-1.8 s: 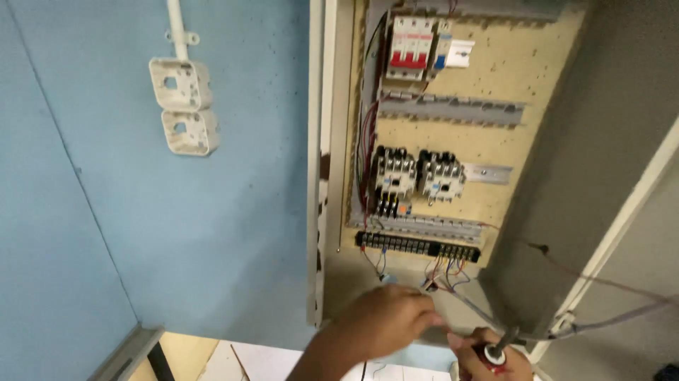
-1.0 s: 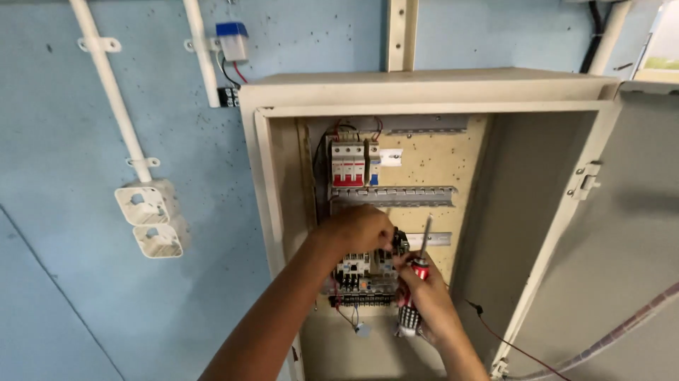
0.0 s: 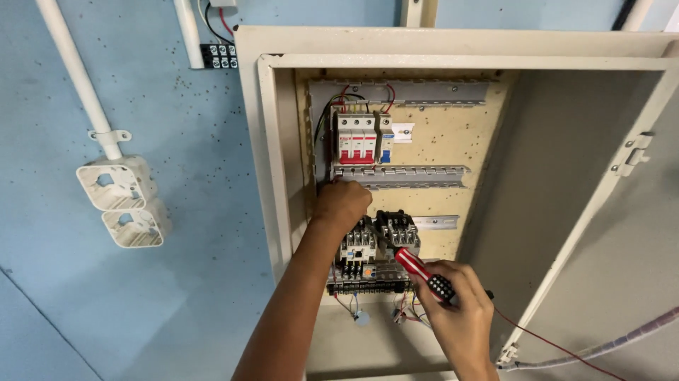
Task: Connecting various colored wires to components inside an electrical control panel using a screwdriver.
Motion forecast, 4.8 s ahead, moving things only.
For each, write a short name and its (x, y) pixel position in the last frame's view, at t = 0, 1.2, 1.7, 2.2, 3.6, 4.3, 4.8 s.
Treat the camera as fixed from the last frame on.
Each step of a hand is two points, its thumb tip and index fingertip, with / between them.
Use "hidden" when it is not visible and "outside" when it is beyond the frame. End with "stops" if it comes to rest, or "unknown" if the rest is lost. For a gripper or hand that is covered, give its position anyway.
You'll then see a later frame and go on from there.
red-handled screwdriver: (414, 266) (387, 264) (383, 264) (384, 265) outside outside outside
left hand: (338, 210)/(349, 213) (342, 207)/(354, 210) (340, 207)/(352, 211) (337, 211)/(349, 217) outside outside unknown
right hand: (416, 278)/(425, 268) (378, 286)/(388, 272) (378, 295)/(386, 290) (378, 294)/(386, 293) outside outside outside

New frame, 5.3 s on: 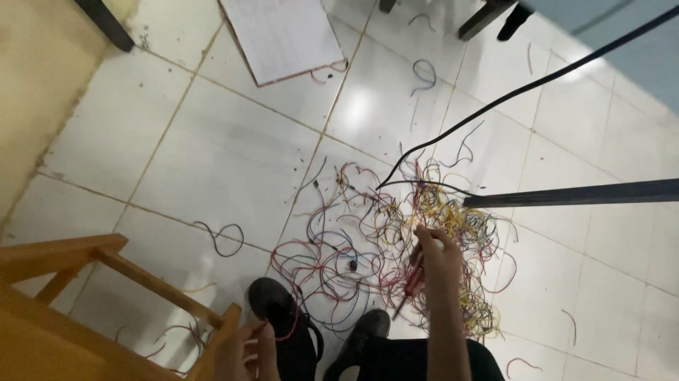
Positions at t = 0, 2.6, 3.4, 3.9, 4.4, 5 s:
red-handled screwdriver: (414, 279) (440, 277) (478, 289) (491, 295) (480, 290) (403, 357)
long red wire: (294, 321) hidden (170, 162) stops
red wire: hidden hidden hidden hidden (344, 203) (400, 315)
left hand: (275, 326)/(275, 331) (123, 126)/(133, 128) (337, 303)/(341, 286) (330, 292)/(336, 290) (341, 198)/(338, 203) (450, 163)/(468, 185)
right hand: (419, 234)/(413, 238) (473, 244)/(469, 252) (515, 252)/(515, 267) (531, 258)/(528, 272) (504, 248)/(504, 254) (374, 366)/(369, 341)

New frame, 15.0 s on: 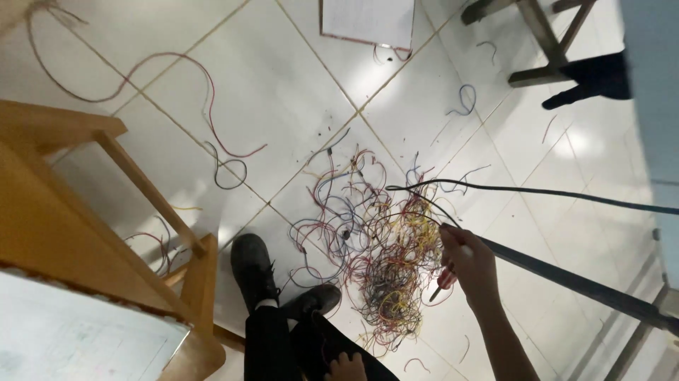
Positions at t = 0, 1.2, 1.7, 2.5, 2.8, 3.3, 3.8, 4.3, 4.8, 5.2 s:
right hand: (443, 234)/(439, 235) outside unknown

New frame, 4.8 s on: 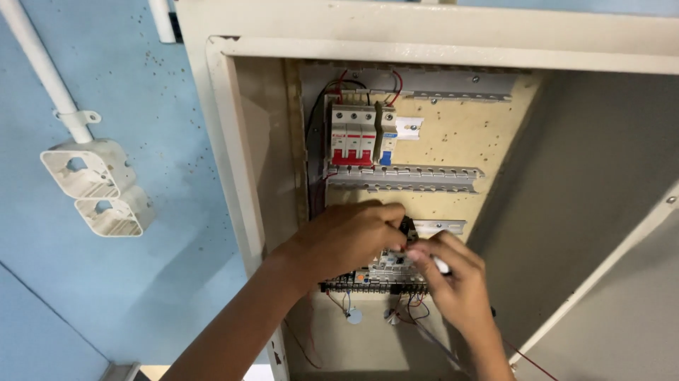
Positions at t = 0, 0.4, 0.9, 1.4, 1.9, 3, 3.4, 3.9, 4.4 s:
red-handled screwdriver: (433, 262) (444, 312) (388, 282) (375, 279) (380, 283) (368, 288) stops
red wire: (302, 347) (325, 320) (323, 321) (322, 331) (315, 323) (304, 318) (303, 319) (302, 318) (313, 339)
left hand: (378, 240)/(385, 256) (342, 219)/(349, 223) (348, 220)/(356, 221) (353, 216)/(360, 217) (349, 219)/(357, 214) (356, 221)/(357, 230) (356, 218)/(358, 227) (332, 216)/(343, 221) (316, 221)/(337, 233)
right hand: (413, 256)/(408, 251) (447, 355)/(503, 323) (389, 320)/(403, 314) (373, 324)/(379, 324) (377, 316)/(397, 314) (358, 336)/(379, 308) (365, 320)/(375, 312) (360, 316)/(378, 285) (359, 310)/(364, 296)

